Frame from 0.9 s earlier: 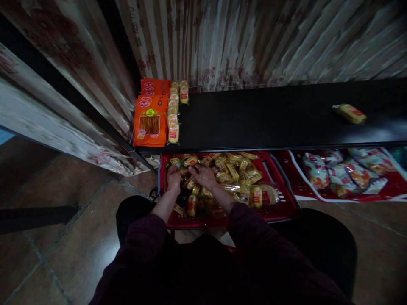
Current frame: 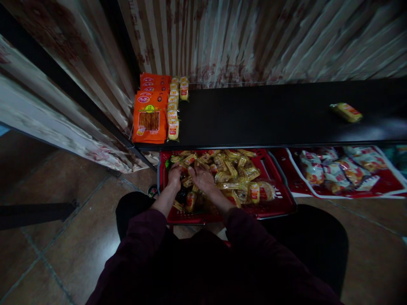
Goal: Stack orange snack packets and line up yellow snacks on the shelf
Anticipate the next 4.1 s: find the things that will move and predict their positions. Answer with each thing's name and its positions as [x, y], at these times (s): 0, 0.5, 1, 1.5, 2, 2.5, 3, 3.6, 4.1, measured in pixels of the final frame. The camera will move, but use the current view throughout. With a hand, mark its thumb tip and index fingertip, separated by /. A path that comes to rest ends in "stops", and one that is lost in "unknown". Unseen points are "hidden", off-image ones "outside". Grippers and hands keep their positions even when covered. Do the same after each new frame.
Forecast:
left hand: [183, 169]/[182, 163] [196, 170]/[195, 162] [194, 169]/[193, 160] [194, 166]/[192, 154] [194, 163]/[191, 152] [195, 163]/[191, 151] [196, 163]/[193, 152] [195, 164]/[191, 155] [197, 165]/[195, 160]
right hand: [190, 168]/[193, 171] [199, 179]/[202, 180] [203, 173]/[202, 164] [204, 169]/[202, 158] [202, 168]/[201, 157] [203, 169]/[203, 159] stops

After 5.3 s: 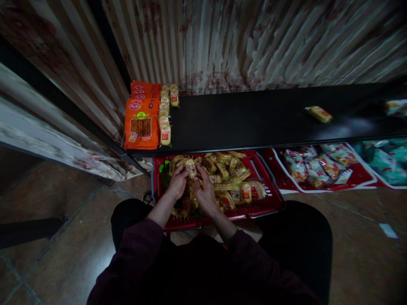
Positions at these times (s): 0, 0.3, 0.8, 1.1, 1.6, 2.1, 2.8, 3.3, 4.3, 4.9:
small yellow snack packet with red label: [191, 169] [191, 169] [191, 168] [193, 168] [198, 167] [200, 168] [199, 166] [196, 156] [189, 128] [187, 115]
left hand: [191, 170]/[190, 165] [191, 169]/[189, 165] [191, 168]/[188, 165] [192, 170]/[190, 165] [196, 173]/[194, 162] [198, 173]/[197, 163] [198, 173]/[196, 161] [193, 164]/[192, 154] [184, 139]/[187, 129] [185, 122]/[185, 117]
right hand: [196, 179]/[196, 166] [196, 178]/[195, 167] [197, 178]/[195, 168] [199, 178]/[196, 168] [195, 177]/[199, 166] [201, 176]/[204, 165] [202, 175]/[203, 165] [200, 166]/[201, 157] [193, 138]/[193, 127] [190, 126]/[190, 116]

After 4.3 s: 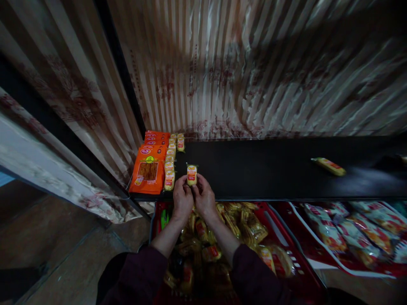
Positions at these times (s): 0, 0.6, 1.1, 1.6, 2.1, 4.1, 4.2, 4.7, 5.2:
small yellow snack packet with red label: [191, 175] [190, 162] [188, 155] [184, 149] stops
left hand: [186, 187]/[189, 177] [188, 170]/[188, 164] [188, 160]/[188, 155] [185, 153]/[184, 149] [185, 151]/[185, 148] unknown
right hand: [195, 186]/[195, 174] [193, 172]/[193, 163] [190, 163]/[190, 155] [187, 156]/[187, 149] [185, 155]/[185, 148] [185, 156]/[182, 152] [185, 155]/[183, 151] [184, 154]/[182, 145] [185, 154]/[184, 144]

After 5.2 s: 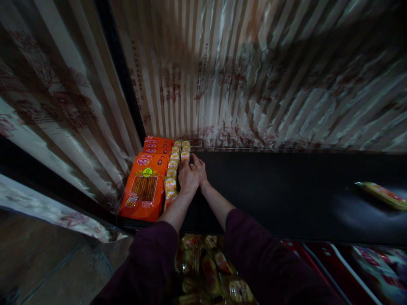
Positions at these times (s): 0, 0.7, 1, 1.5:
left hand: [190, 166]/[190, 159] [194, 168]/[196, 163] [199, 181]/[201, 175] [208, 228]/[209, 211]
right hand: [189, 166]/[189, 154] [192, 172]/[190, 163] [196, 185]/[190, 176] [206, 227]/[198, 208]

